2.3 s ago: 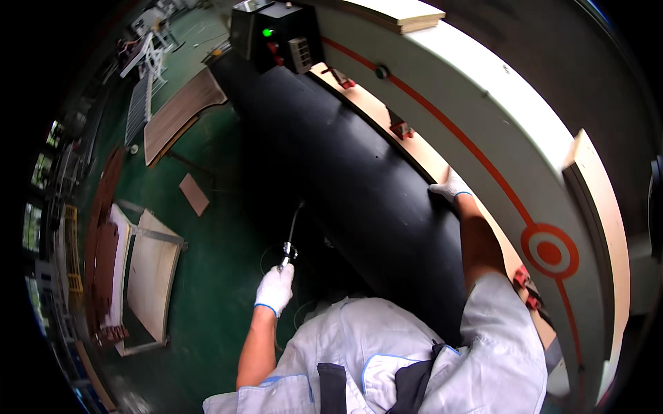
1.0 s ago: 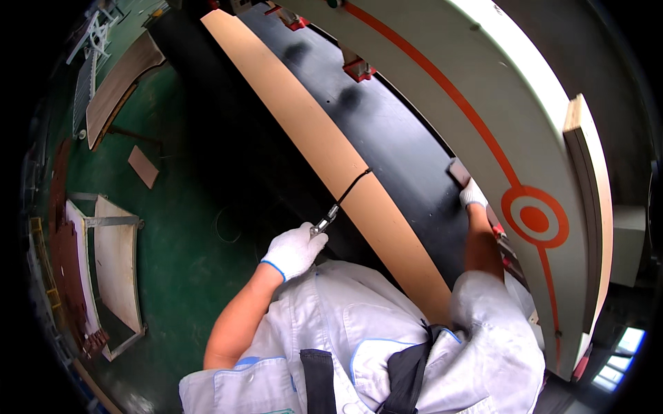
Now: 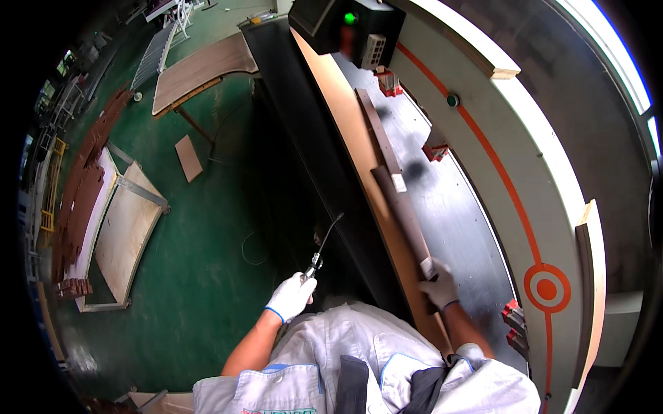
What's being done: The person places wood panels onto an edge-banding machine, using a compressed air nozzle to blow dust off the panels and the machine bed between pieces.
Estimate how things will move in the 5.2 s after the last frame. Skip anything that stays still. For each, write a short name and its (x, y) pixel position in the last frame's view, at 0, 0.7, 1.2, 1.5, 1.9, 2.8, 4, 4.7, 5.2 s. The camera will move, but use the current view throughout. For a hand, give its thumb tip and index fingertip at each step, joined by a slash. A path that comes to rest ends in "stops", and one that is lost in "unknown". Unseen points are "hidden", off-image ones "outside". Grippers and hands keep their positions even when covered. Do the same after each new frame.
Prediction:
compressed air gun: (315, 262) (202, 222) (183, 162) (192, 120) (206, 99) (221, 98) (189, 118) (194, 109) (198, 98)
bundle of long brown wood strips: (404, 215) (378, 144) (300, 95) (268, 72) (255, 81) (255, 81) (252, 59) (258, 60) (246, 49)
left hand: (313, 281)/(308, 291) (202, 237)/(205, 247) (180, 175)/(181, 184) (189, 128)/(189, 136) (203, 102)/(202, 110) (211, 98)/(205, 107) (187, 124)/(185, 136) (187, 114)/(185, 125) (195, 102)/(192, 115)
right hand: (422, 285)/(429, 262) (378, 210)/(395, 201) (285, 110)/(304, 112) (260, 65)/(263, 63) (334, 47)/(340, 43) (353, 58)/(357, 61) (261, 79)/(269, 66) (268, 82)/(295, 74) (250, 65)/(260, 52)

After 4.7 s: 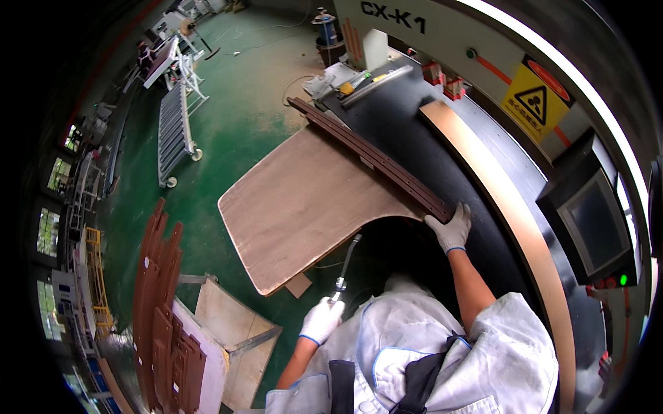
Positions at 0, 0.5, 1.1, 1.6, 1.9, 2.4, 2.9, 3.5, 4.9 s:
compressed air gun: (340, 286) (336, 265) (319, 333) outside outside outside outside outside (193, 413)
bundle of long brown wood strips: (375, 160) (338, 136) (346, 215) (304, 207) (269, 295) (182, 404) outside outside outside
left hand: (340, 302)/(335, 309) (344, 282)/(338, 291) (333, 345)/(340, 352) outside outside outside outside outside outside/(190, 413)
right hand: (430, 220)/(463, 204) (377, 179)/(382, 153) (358, 207)/(337, 221) (332, 242)/(332, 232) (278, 318)/(278, 311) (189, 411)/(192, 411) outside outside outside/(203, 413)

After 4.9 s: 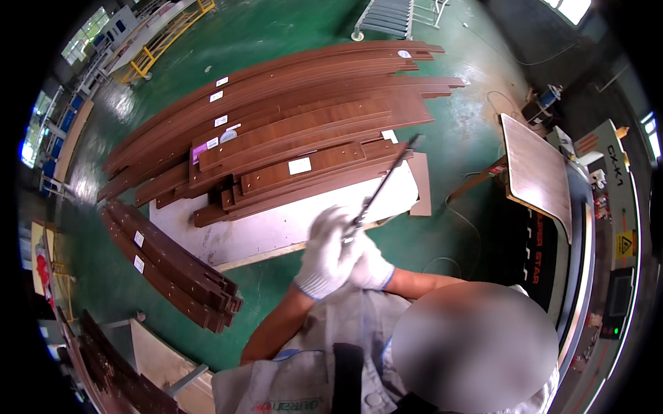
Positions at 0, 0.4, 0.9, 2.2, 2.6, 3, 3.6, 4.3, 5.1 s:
compressed air gun: (358, 221) (505, 184) (447, 160) (543, 281) (549, 329) (570, 285) (575, 254) (570, 273) (558, 278)
long tan board: (587, 254) (587, 254) (587, 254) (587, 254) (587, 254) (587, 254) (589, 273) (583, 300) (580, 297)
bundle of uneven brown wood strips: (285, 195) (299, 189) (305, 204) (464, 194) (504, 179) (530, 176) (533, 179) (539, 172) (540, 177)
left hand: (353, 241)/(347, 218) (299, 189)/(293, 165) (304, 208)/(300, 186) (452, 203)/(456, 183) (495, 185)/(497, 172) (524, 180)/(527, 165) (532, 183)/(535, 168) (540, 173)/(538, 170) (542, 173)/(542, 167)
right hand: (330, 257)/(331, 234) (479, 193)/(480, 181) (431, 169)/(428, 176) (537, 278)/(530, 283) (547, 321)/(539, 322) (567, 288)/(564, 293) (570, 263)/(572, 263) (561, 284)/(563, 284) (554, 287)/(561, 284)

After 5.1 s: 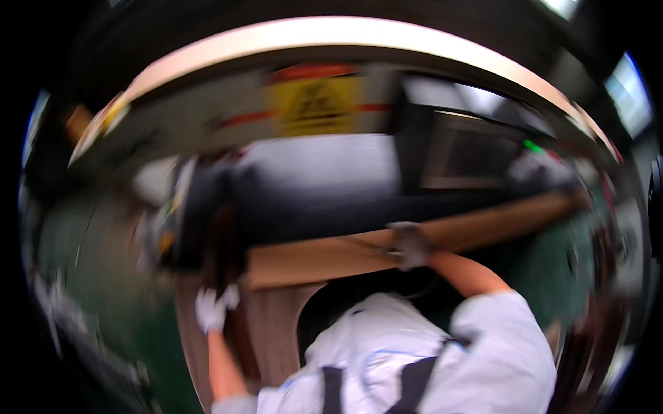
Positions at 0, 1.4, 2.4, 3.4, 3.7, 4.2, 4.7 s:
compressed air gun: (383, 248) (357, 266) (365, 257) (385, 234) (384, 232) (376, 238) (375, 236)
long tan board: (435, 236) (402, 247) (404, 248) (395, 265) (389, 267) (373, 266) (373, 263)
bundle of uneven brown wood strips: (226, 279) (240, 260) (241, 210) stops
left hand: (224, 296)/(214, 289) (220, 260)/(205, 253) (258, 197)/(227, 182) (256, 195)/(225, 178) (255, 196)/(224, 179) stops
right hand: (401, 264)/(392, 235) (355, 280)/(367, 278) (357, 269)/(369, 269) (378, 248)/(377, 257) (378, 247)/(375, 260) (366, 252)/(364, 262) (364, 251)/(364, 260)

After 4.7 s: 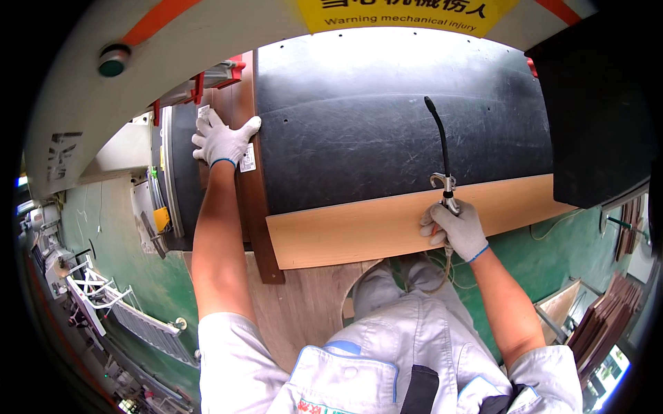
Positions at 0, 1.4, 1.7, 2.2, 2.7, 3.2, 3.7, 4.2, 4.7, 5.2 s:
compressed air gun: (448, 187) (347, 336) (336, 344) (358, 368) (389, 343) (491, 287) (487, 275) (479, 269) (466, 264) (467, 261)
long tan board: (435, 215) hidden hidden hidden (495, 198) stops
short brown labeled wood piece: hidden hidden outside outside outside (255, 262) (232, 108) (240, 88) (221, 87) (221, 87)
left hand: (257, 122)/(206, 111) outside outside outside outside (239, 276)/(242, 267) (225, 113)/(228, 115) (255, 92)/(228, 85) (216, 87)/(199, 82) (158, 71)/(158, 69)
right hand: (432, 210)/(430, 220) (347, 340)/(348, 333) (338, 348)/(342, 340) (358, 368)/(366, 367) (395, 352)/(400, 346) (482, 301)/(486, 295) (480, 291)/(482, 287) (465, 282)/(475, 273) (456, 280)/(465, 271) (461, 278)/(466, 270)

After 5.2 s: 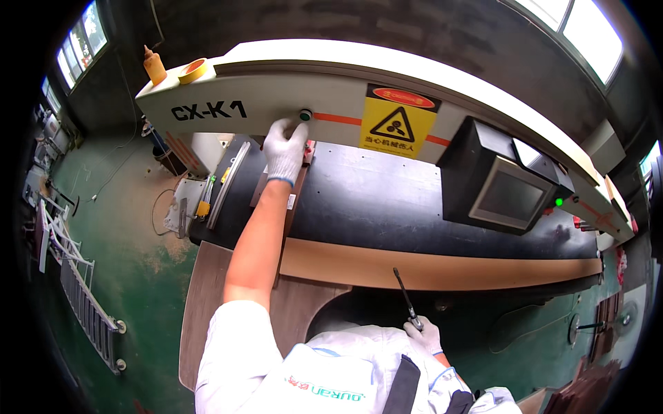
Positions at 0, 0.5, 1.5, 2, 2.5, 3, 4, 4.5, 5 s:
compressed air gun: (412, 315) (429, 332) (397, 253) (400, 253) (399, 252) (399, 255) (401, 254) (399, 257) (397, 266)
left hand: (302, 127)/(296, 126) (313, 316)/(310, 313) (267, 303)/(272, 304) (274, 272)/(280, 283) (284, 276)/(264, 259) (282, 278)/(267, 257) (283, 278)/(267, 257) (295, 223)/(270, 210) (299, 209)/(267, 182)
right hand: (406, 326)/(411, 324) (423, 341)/(426, 339) (396, 257)/(401, 273) (398, 256)/(398, 274) (399, 258)/(398, 276) (398, 260)/(397, 279) (400, 260)/(399, 276) (397, 266)/(397, 280) (396, 274)/(396, 286)

